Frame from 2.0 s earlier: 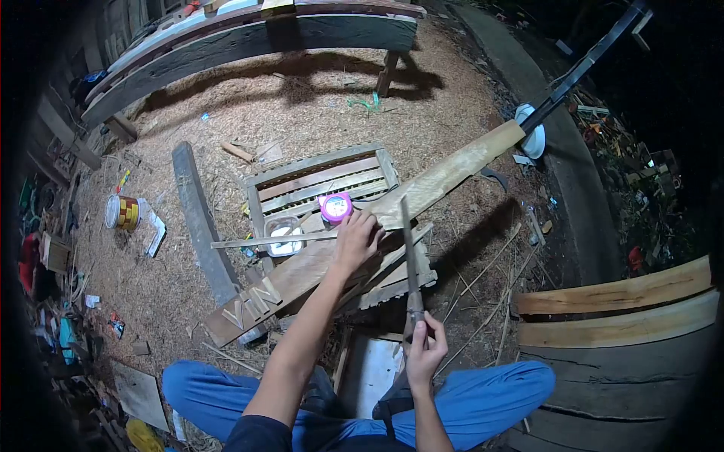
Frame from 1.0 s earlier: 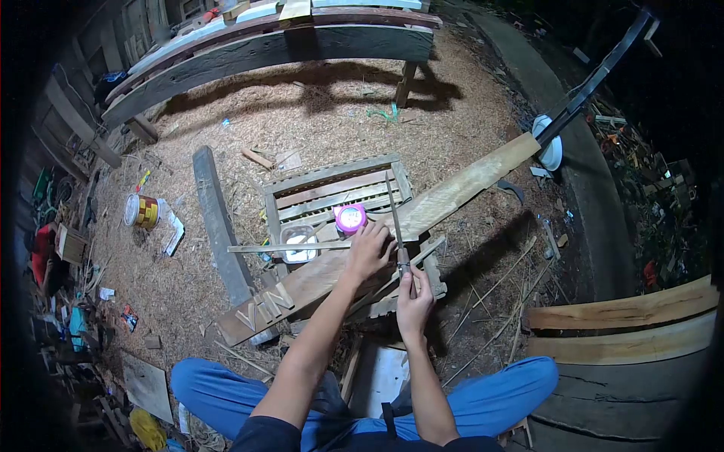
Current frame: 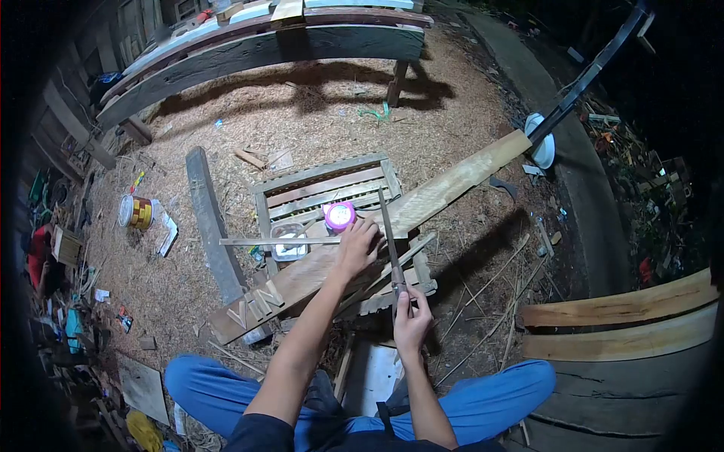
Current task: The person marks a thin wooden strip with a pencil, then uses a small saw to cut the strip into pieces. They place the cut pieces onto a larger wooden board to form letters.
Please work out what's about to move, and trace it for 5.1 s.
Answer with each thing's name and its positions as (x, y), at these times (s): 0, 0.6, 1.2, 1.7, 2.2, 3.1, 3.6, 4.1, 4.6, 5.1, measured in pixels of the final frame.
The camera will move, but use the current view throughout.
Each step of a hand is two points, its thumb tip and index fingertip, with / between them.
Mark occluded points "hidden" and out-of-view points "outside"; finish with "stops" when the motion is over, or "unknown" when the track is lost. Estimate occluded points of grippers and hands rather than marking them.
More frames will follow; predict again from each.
small hand saw: (394, 258) (391, 233) (388, 231) (396, 267) (390, 228) (389, 252) (400, 240) (388, 229) (397, 275) (393, 233)
right hand: (404, 291)/(406, 283) (399, 266)/(401, 258) (394, 264)/(397, 257) (404, 304)/(408, 296) (400, 263)/(403, 255) (393, 284)/(398, 276) (408, 280)/(410, 273) (399, 258)/(400, 251) (406, 312)/(408, 304) (404, 265)/(406, 258)

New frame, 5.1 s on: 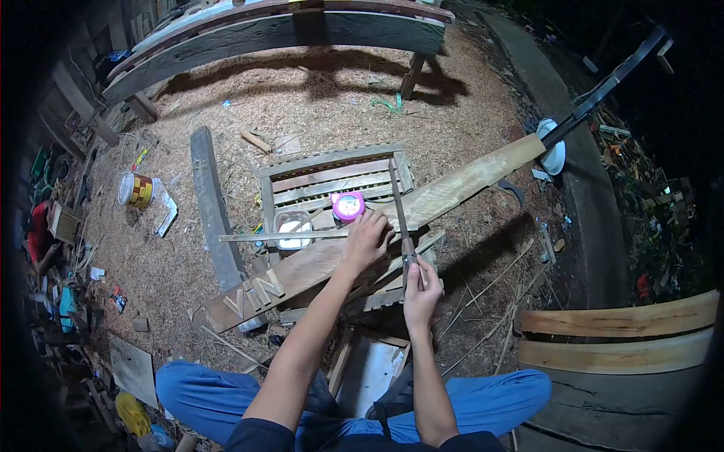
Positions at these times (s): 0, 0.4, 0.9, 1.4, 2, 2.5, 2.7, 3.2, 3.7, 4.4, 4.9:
small hand saw: (404, 228) (401, 227) (401, 238) (417, 256) (408, 236) (403, 229) (399, 225) (401, 257) (412, 263) (401, 243) (401, 242)
right hand: (414, 262)/(416, 255) (409, 259)/(409, 254) (407, 271)/(410, 262) (424, 293)/(425, 284) (416, 271)/(418, 263) (413, 266)/(418, 256) (408, 259)/(411, 250) (407, 298)/(412, 289) (414, 308)/(420, 295) (407, 277)/(411, 267) (406, 280)/(409, 272)

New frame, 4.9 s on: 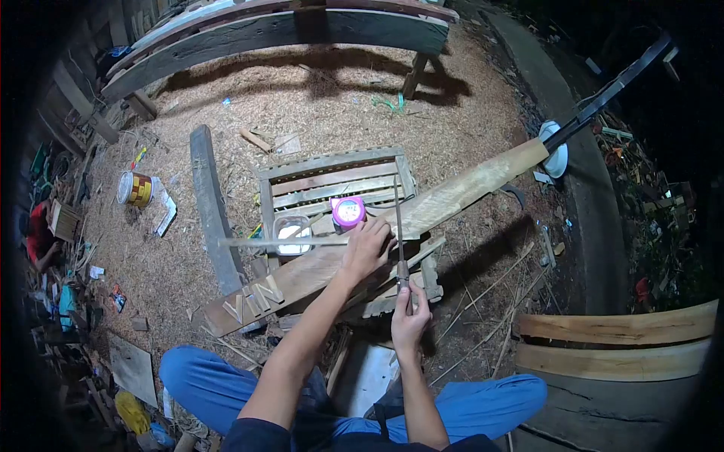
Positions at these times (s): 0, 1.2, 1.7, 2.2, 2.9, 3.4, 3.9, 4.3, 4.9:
small hand saw: (402, 250) (400, 234) (406, 277) (403, 236) (401, 254) (404, 266) (401, 228) (401, 229) (417, 274)
right hand: (406, 289)/(409, 280) (403, 266)/(405, 261) (406, 317)/(413, 305) (409, 269)/(412, 260) (404, 289)/(406, 282) (408, 308)/(415, 295) (409, 260)/(413, 252) (403, 261)/(406, 256) (419, 320)/(427, 307)

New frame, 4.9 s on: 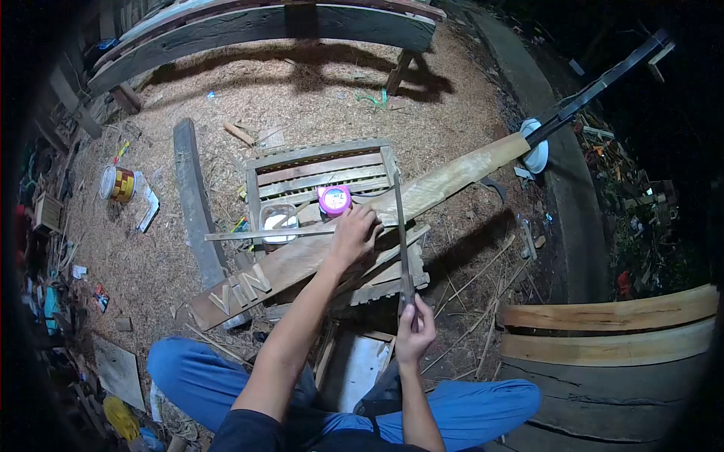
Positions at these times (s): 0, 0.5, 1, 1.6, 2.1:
small hand saw: (405, 260) (390, 220) (387, 220) (393, 265) (400, 252)
right hand: (408, 305)/(415, 292) (397, 252)/(399, 245) (389, 252)/(392, 248) (398, 304)/(403, 293) (398, 296)/(404, 284)

